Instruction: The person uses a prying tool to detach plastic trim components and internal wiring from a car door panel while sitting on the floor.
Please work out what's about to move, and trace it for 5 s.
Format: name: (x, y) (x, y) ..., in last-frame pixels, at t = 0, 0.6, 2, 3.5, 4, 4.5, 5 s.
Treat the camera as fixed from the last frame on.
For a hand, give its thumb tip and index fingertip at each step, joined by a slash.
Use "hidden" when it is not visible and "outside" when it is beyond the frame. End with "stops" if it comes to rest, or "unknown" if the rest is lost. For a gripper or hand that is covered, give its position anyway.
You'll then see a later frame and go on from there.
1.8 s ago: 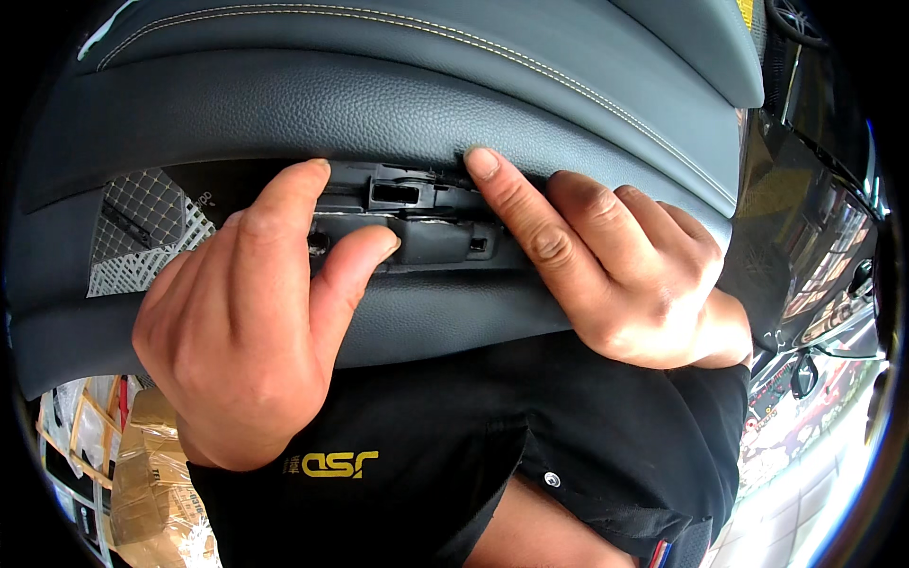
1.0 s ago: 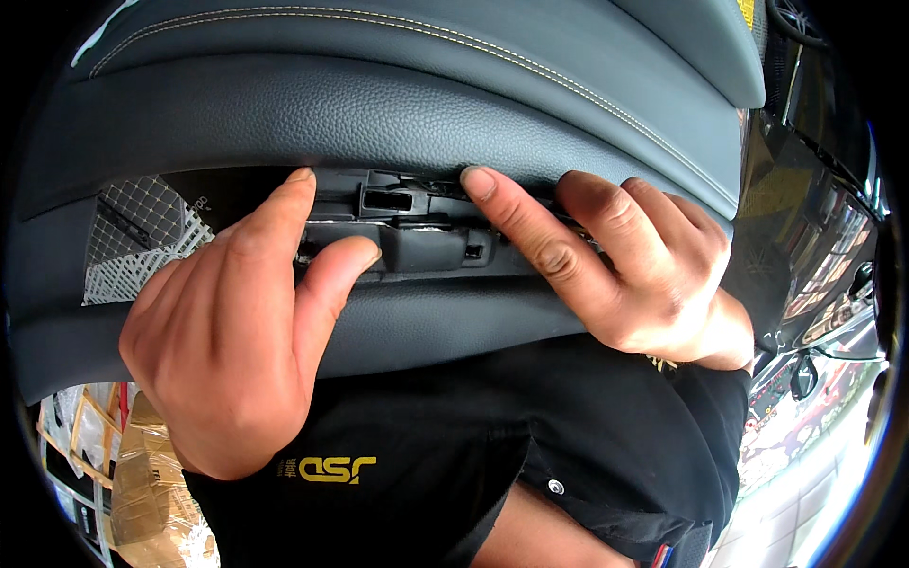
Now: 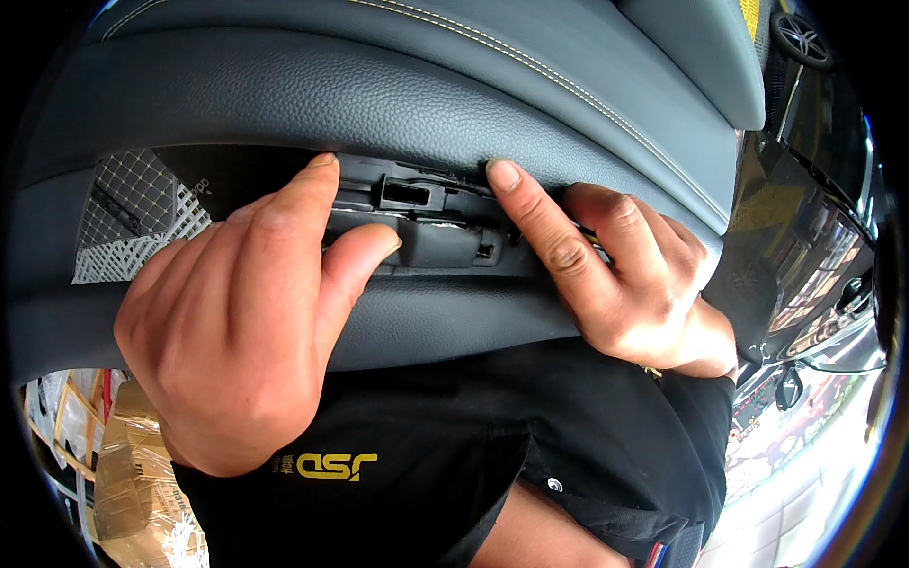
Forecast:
dark gray leather car door panel: (469, 106) (471, 108) (477, 113) (483, 121) (484, 121) (513, 130) (513, 131)
thin metal prying tool: (574, 224) (472, 189) (562, 225) (556, 226) (521, 220) (563, 219) (555, 219)
left hand: (349, 244)/(320, 165) (347, 246)/(327, 166) (344, 246)/(324, 163) (339, 254)/(322, 168) (339, 259)/(319, 167) (394, 295)/(336, 172) (399, 299)/(343, 166)
right hand: (573, 233)/(509, 170) (575, 233)/(508, 172) (568, 235)/(497, 188) (563, 212)/(499, 190) (594, 237)/(558, 203) (611, 246)/(594, 207) (606, 246)/(589, 207)

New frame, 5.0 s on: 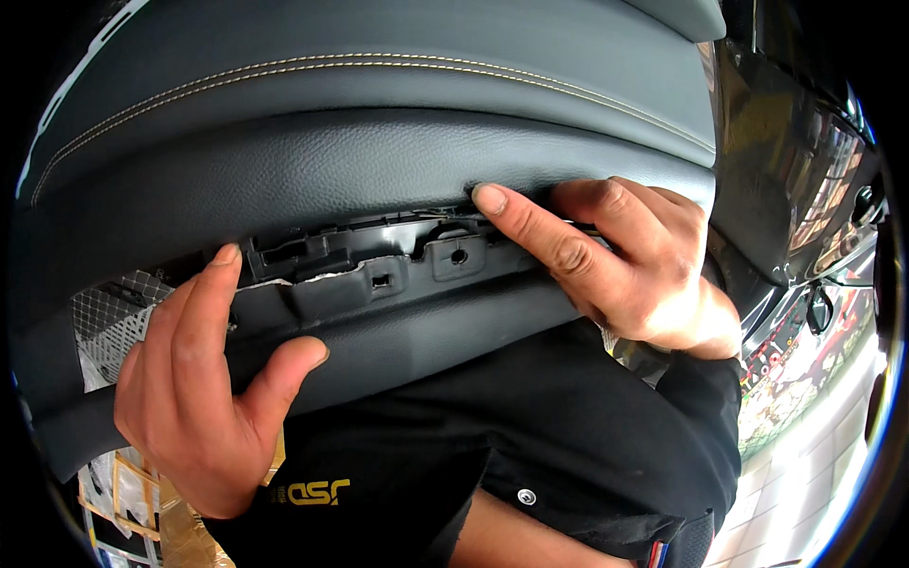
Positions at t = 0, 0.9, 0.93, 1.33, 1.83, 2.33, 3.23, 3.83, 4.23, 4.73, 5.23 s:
dark gray leather car door panel: (374, 143) (357, 150) (358, 150) (364, 148) (370, 144) (366, 144) (371, 139) (365, 144) (365, 149) (402, 145) (383, 138)
thin metal prying tool: (469, 216) (538, 217) (537, 217) (481, 221) (476, 215) (478, 215) (485, 210) (541, 221) (537, 230) (570, 231) (542, 218)
right hand: (549, 224)/(495, 195) (567, 224)/(482, 206) (565, 225)/(483, 207) (557, 226)/(492, 198) (567, 236)/(494, 194) (569, 229)/(501, 191) (563, 227)/(500, 192) (567, 202)/(486, 212) (546, 228)/(480, 216) (563, 238)/(514, 209) (549, 213)/(491, 203)

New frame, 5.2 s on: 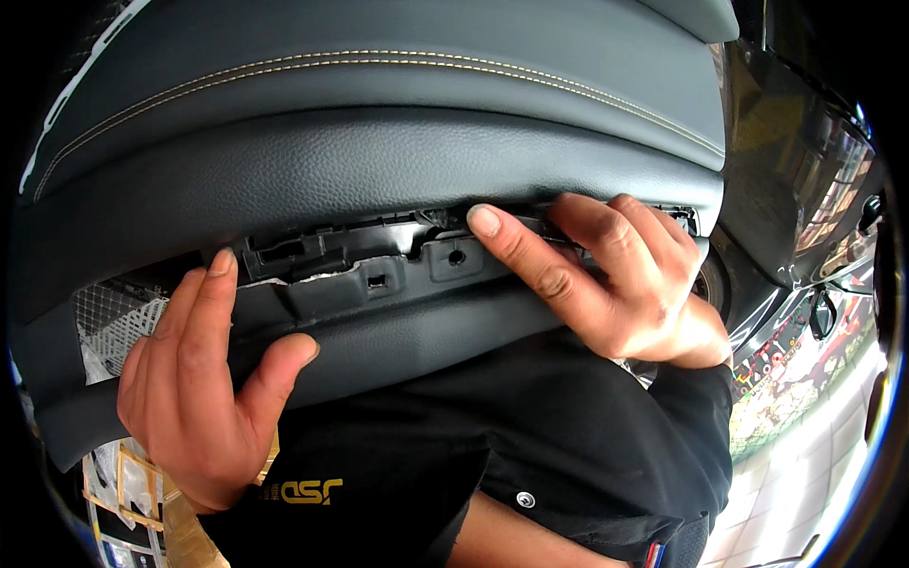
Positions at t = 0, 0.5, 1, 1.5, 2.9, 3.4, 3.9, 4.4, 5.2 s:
dark gray leather car door panel: (372, 143) (363, 149) (360, 148) (357, 151) (355, 152) (369, 146) stops
thin metal prying tool: (540, 226) (541, 233) (487, 243) (529, 133) (451, 223) (466, 221) (466, 219) (456, 217) (453, 218)
left hand: (311, 339)/(217, 254) (290, 346)/(215, 272) (291, 348)/(214, 270) (292, 345)/(211, 268) stops
right hand: (548, 218)/(485, 212) (541, 255)/(480, 230) (522, 248)/(502, 203) (508, 189)/(567, 120) (565, 241)/(471, 192) (570, 232)/(490, 182) (571, 239)/(489, 180) (580, 228)/(482, 186) (574, 215)/(473, 193)

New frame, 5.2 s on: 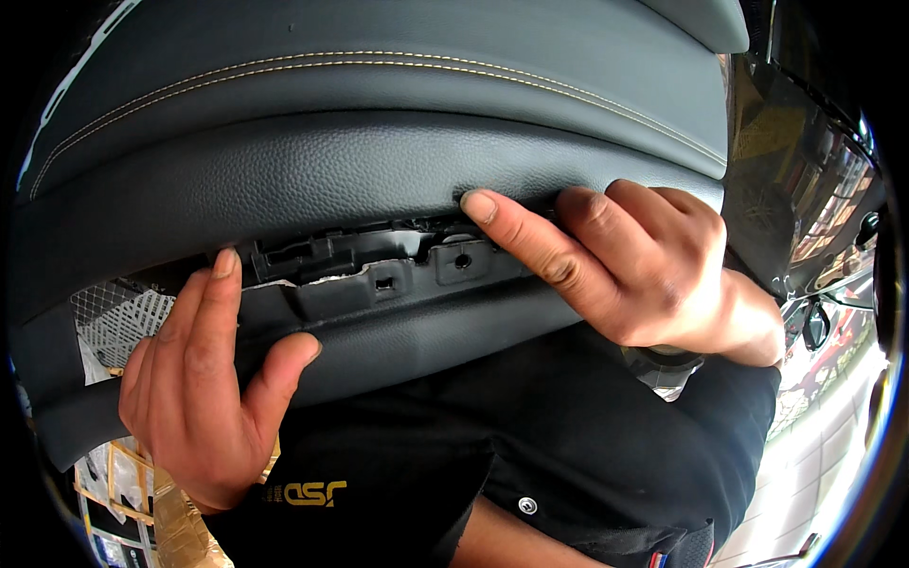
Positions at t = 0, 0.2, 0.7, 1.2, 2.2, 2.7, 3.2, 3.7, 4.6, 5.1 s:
dark gray leather car door panel: (378, 145) (376, 147) (371, 152) (370, 150) (415, 147) (426, 143) (417, 147) (413, 150) (407, 150) (402, 148)
thin metal prying tool: (462, 224) (538, 225) (479, 233) (543, 232) (611, 240) (572, 228) (577, 232) (575, 235) (571, 234) (564, 231)
left hand: (289, 342)/(219, 262) (289, 343)/(217, 261) (291, 349)/(214, 266) (285, 348)/(208, 262) (295, 348)/(200, 264) (274, 347)/(187, 270) (283, 351)/(191, 269) (282, 353)/(193, 271) (279, 350)/(188, 273) (274, 340)/(192, 265)
right hand: (583, 225)/(485, 201) (601, 205)/(472, 212) (565, 249)/(501, 206) (572, 241)/(487, 212) (629, 242)/(625, 205) (619, 246)/(603, 218) (614, 247)/(598, 214) (610, 241)/(598, 218) (611, 243)/(596, 216) (606, 240)/(587, 208)

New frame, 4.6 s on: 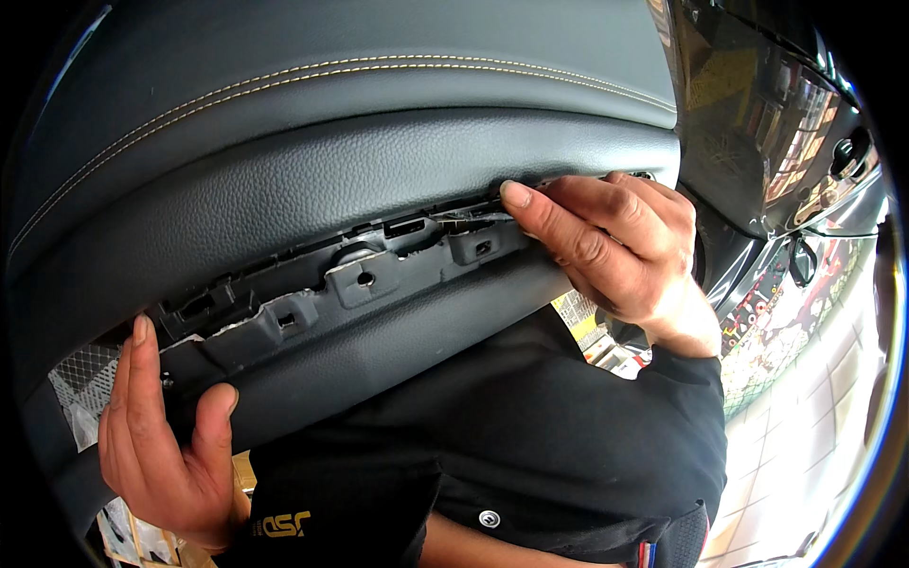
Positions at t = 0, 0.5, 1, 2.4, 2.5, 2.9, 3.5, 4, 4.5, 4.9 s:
dark gray leather car door panel: (291, 170) (284, 170) (297, 164) (297, 161) (293, 164) (291, 164) (297, 165) (280, 165) (267, 173) (260, 180)
thin metal prying tool: (497, 216) (486, 215) (497, 209) (486, 211) (482, 213) (474, 207) (567, 221) (475, 226) (456, 232) (344, 246)
left hand: (225, 388)/(135, 331) (219, 380)/(136, 323) (222, 385)/(135, 330) (212, 386)/(131, 331) (210, 390)/(131, 336) (212, 388)/(130, 333) (222, 386)/(135, 325) (230, 385)/(145, 319) stops
right hand: (549, 217)/(515, 191) (541, 215)/(502, 185) (545, 214)/(513, 183) (549, 227)/(506, 191) (550, 224)/(504, 189) (547, 209)/(508, 188) (542, 224)/(518, 201) (440, 239)/(383, 207) (437, 231)/(377, 209) (430, 205)/(372, 229)

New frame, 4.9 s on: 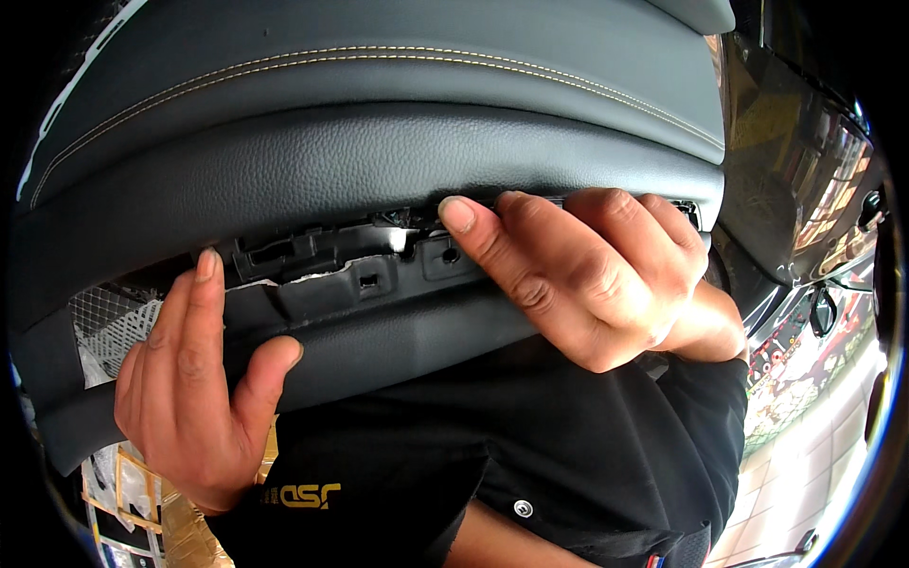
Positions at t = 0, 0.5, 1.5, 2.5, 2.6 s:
dark gray leather car door panel: (364, 142) (367, 143) (360, 142) (398, 126) (401, 128)
thin metal prying tool: (432, 222) (564, 229) (544, 234) (752, 117) (753, 115)
left hand: (295, 343)/(205, 257) (298, 346)/(207, 255) (275, 340)/(203, 264) (258, 367)/(168, 289) (259, 369)/(169, 291)
right hand: (513, 198)/(468, 208) (535, 222)/(496, 204) (511, 232)/(481, 214) (746, 122)/(738, 120) (744, 121)/(734, 117)

